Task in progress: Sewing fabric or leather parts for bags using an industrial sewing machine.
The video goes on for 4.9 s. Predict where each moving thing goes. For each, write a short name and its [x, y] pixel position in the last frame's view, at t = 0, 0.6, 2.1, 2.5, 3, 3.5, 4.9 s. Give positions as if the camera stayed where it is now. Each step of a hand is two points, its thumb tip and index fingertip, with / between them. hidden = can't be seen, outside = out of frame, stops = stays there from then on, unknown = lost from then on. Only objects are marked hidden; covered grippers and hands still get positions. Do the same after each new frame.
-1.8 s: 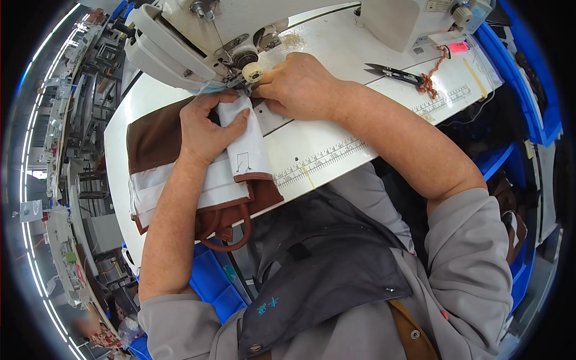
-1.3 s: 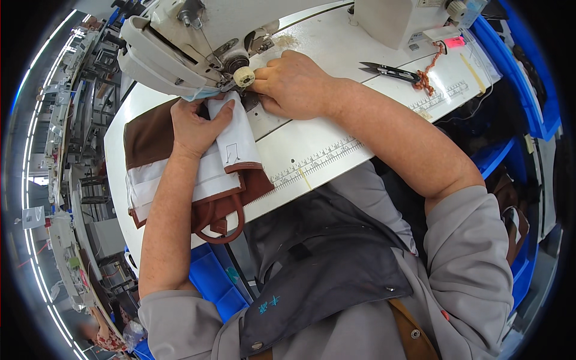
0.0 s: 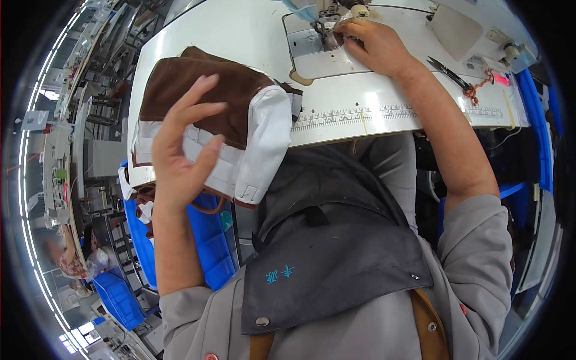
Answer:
brown and white bag with handles: [216, 126] [194, 139] [215, 121] [217, 120] [245, 110] [255, 116] outside
left hand: [222, 145]/[222, 113] [178, 177]/[164, 172] [168, 168]/[169, 166] [168, 169]/[169, 166] [165, 171]/[165, 166] [163, 169]/[164, 164] [152, 343]/[147, 336]
right hand: [349, 41]/[340, 30] [349, 42]/[342, 33] [304, 99]/[310, 108] [303, 105]/[308, 107] [296, 118]/[297, 106] [295, 115]/[306, 106] [326, 76]/[327, 81]

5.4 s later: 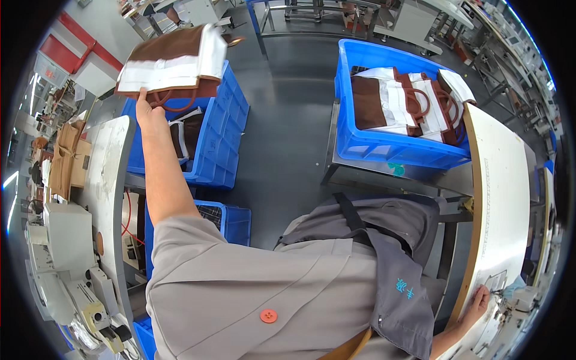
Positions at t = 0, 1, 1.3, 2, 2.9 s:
brown and white bag with handles: [173, 63] [208, 131] [208, 131] [208, 131] hidden
brown and white bag with handles: [385, 102] [385, 102] [385, 93] [379, 92] [517, 241]
left hand: [144, 85]/[145, 85] [412, 123]/[421, 114] [412, 127]/[414, 119] [398, 54]/[393, 52] [533, 230]/[535, 218]
right hand: [482, 290]/[480, 287] [474, 298]/[471, 295] [471, 298]/[468, 297] stops

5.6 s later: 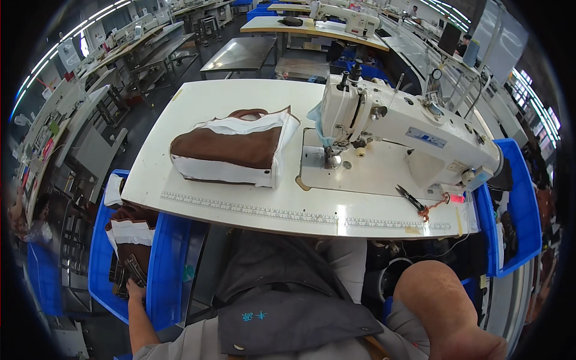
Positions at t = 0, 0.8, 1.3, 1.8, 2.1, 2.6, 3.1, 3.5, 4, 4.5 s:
brown and white bag with handles: [234, 151] [234, 151] [234, 151] [234, 151] [234, 151] [226, 153] [226, 165] [233, 159] [238, 152] [236, 157]
dark plaid fabric pieces: [128, 274] [124, 289] stops
left hand: [146, 285]/[130, 278] [136, 296]/[132, 298] [122, 242]/[111, 234] [256, 191]/[251, 181] [261, 182]/[248, 154] [251, 170]/[250, 159] [268, 172]/[260, 171] [267, 165]/[264, 145] [255, 185]/[261, 165] [174, 170]/[144, 162]

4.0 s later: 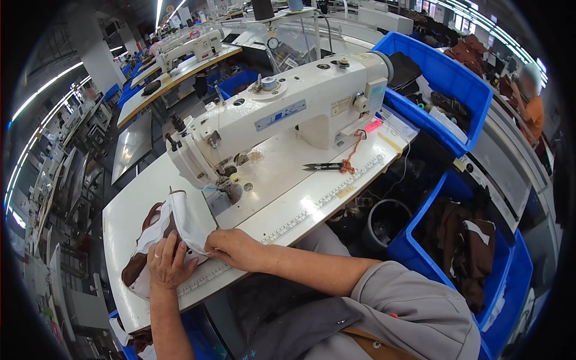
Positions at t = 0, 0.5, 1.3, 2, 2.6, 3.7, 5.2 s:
brown and white bag with handles: [162, 243] [168, 244] [162, 243] [111, 226] [138, 252] [142, 235] [147, 240]
brown fabric bag lining: hidden hidden hidden hidden hidden [471, 247] [283, 266]
left hand: [196, 255]/[184, 240] [140, 282]/[117, 291] [167, 261]/[162, 262] [96, 270]/[101, 254] [147, 263]/[138, 261] [126, 244]/[118, 246] [136, 259]/[122, 252]
right hand: [211, 254]/[212, 248] [210, 251]/[211, 243] [216, 248]/[217, 243] [218, 252]/[222, 247] [221, 256]/[224, 251] [349, 231]/[352, 227] [273, 236]/[268, 236]

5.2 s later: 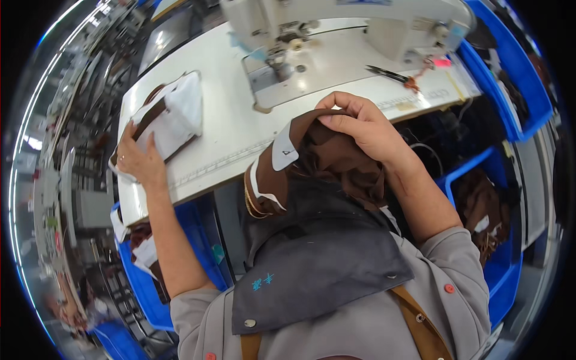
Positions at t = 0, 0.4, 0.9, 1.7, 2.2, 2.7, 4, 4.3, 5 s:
brown fabric bag lining: [315, 166] [286, 175] [271, 153] [260, 168] [266, 181] [266, 172] [265, 158] [268, 161] [197, 185]
left hand: [146, 139]/[132, 132] [232, 172]/[224, 143] [221, 156]/[197, 139] [202, 185]/[208, 178] [188, 183]/[196, 186] [203, 201]/[201, 203] [192, 179]/[189, 158] [183, 182]/[183, 169] [129, 176]/[115, 170]
right hand: [324, 119]/[317, 118] [267, 137]/[260, 134] [294, 131]/[294, 103] [310, 138]/[316, 128] [323, 129]/[326, 123] [329, 139]/[327, 131] [302, 96]/[303, 91] [305, 99]/[304, 94] [205, 141]/[209, 137]

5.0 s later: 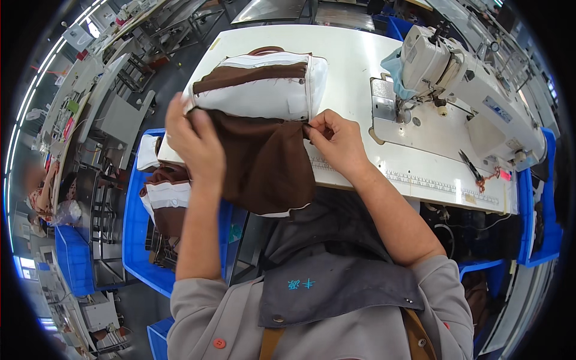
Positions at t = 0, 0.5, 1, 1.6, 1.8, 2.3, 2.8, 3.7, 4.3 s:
brown and white bag with handles: [259, 86] [259, 86] [254, 89] [255, 86] [256, 83] [256, 82] [254, 80] [252, 83] [278, 84]
brown fabric bag lining: [261, 162] [239, 165] [238, 166] [272, 160] [272, 154] [280, 152] [282, 154] [280, 163] [325, 180]
left hand: [209, 115]/[196, 99] [291, 145]/[292, 131] [285, 136]/[285, 130] [308, 108]/[305, 103] [310, 104]/[305, 100] [310, 99]/[305, 84] [305, 103]/[313, 93] [306, 117]/[322, 79] [344, 141]/[344, 143]
right hand: [309, 131]/[312, 129] [308, 129]/[312, 118] [299, 111]/[308, 102] [323, 102]/[321, 102] [322, 96]/[318, 98] [317, 105]/[317, 103] [320, 103]/[316, 101] [321, 112]/[320, 112] [365, 144]/[360, 139]

